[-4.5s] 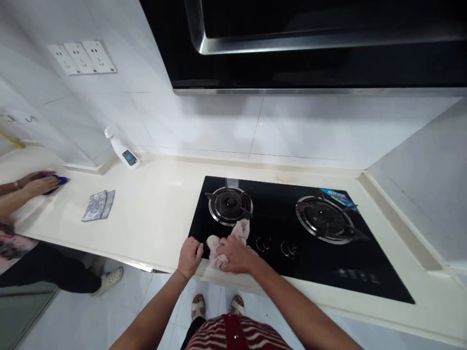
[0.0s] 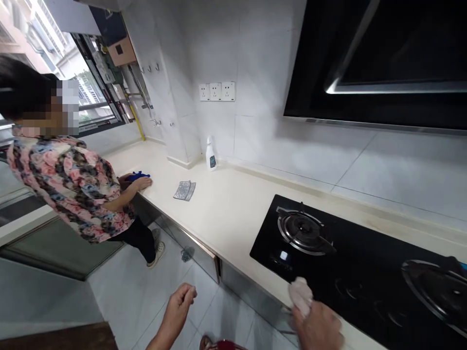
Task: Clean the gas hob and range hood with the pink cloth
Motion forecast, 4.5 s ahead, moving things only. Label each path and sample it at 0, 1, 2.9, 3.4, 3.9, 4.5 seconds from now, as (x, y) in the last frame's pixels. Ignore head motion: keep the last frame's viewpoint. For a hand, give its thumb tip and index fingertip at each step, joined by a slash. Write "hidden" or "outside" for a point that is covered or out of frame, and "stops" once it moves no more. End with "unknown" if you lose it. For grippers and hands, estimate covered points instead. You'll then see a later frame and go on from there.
pink cloth: (301, 297) (211, 269) hidden hidden hidden (268, 229)
right hand: (289, 299)/(295, 300) (216, 259)/(213, 248) unknown

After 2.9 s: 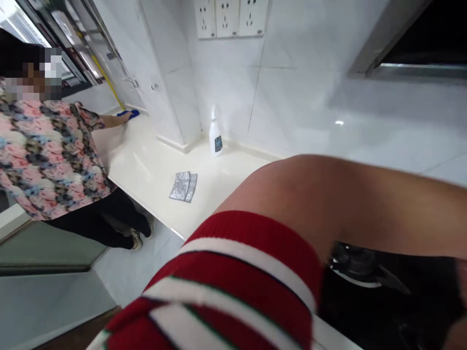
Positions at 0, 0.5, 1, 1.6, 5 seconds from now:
pink cloth: hidden hidden hidden (300, 245) (220, 195)

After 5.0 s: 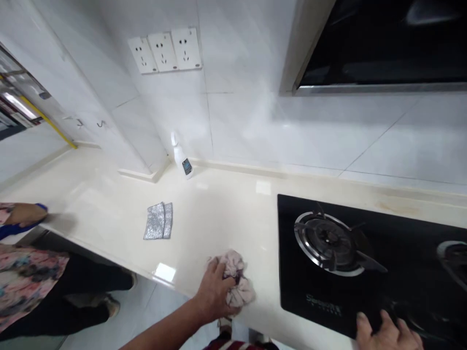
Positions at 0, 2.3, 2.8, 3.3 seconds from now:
pink cloth: (201, 223) (196, 201) (191, 273) (224, 197)
left hand: (236, 309)/(235, 287) (205, 208)/(200, 200) (193, 295)/(194, 281) (240, 205)/(234, 194)

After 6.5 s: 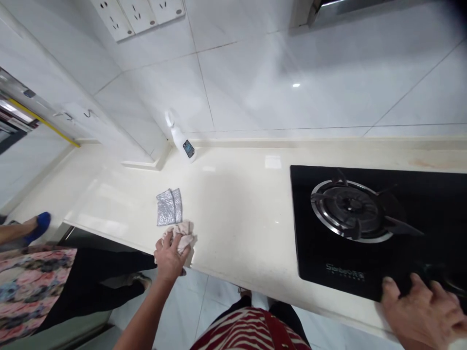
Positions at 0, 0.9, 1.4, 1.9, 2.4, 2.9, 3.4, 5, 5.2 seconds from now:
pink cloth: (176, 239) (269, 253) (283, 272) (327, 272) (370, 272) (285, 218) (303, 175) hidden outside
left hand: (186, 244)/(181, 235) (250, 248)/(247, 229) (226, 227)/(224, 220) (229, 228)/(226, 220) (227, 229)/(225, 221) (227, 229)/(225, 222) (227, 230)/(226, 223) (229, 228)/(224, 221) (228, 227)/(224, 220)
right hand: (392, 279)/(414, 270) (289, 262)/(290, 243) (291, 277)/(294, 265) unknown

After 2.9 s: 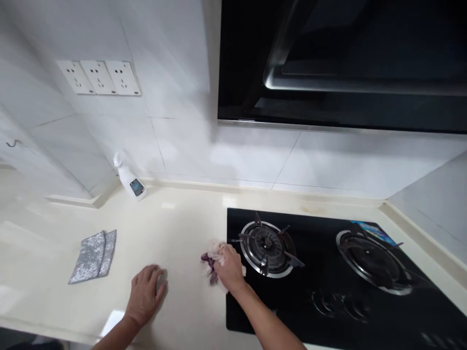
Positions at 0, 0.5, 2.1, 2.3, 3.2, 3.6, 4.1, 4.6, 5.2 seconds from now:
pink cloth: (218, 263) (236, 220) hidden outside (272, 317) outside (341, 259) (312, 270) (308, 245)
right hand: (218, 261)/(216, 253) (232, 212)/(232, 207) unknown

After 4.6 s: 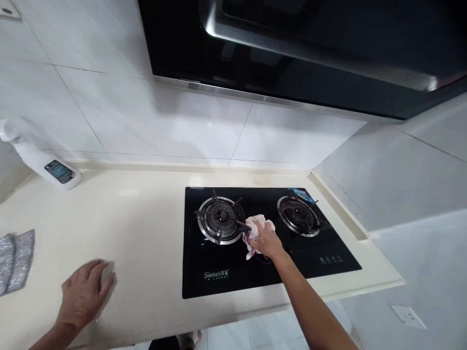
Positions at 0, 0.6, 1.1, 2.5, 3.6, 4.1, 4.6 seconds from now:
pink cloth: (257, 234) (255, 214) (255, 241) (300, 312) (250, 229) (252, 277) (327, 279)
right hand: (250, 242)/(254, 224) (250, 221)/(249, 207) (251, 246)/(252, 231) (305, 305)/(302, 289) (243, 239)/(245, 226) (256, 292)/(255, 269) (324, 282)/(330, 274)

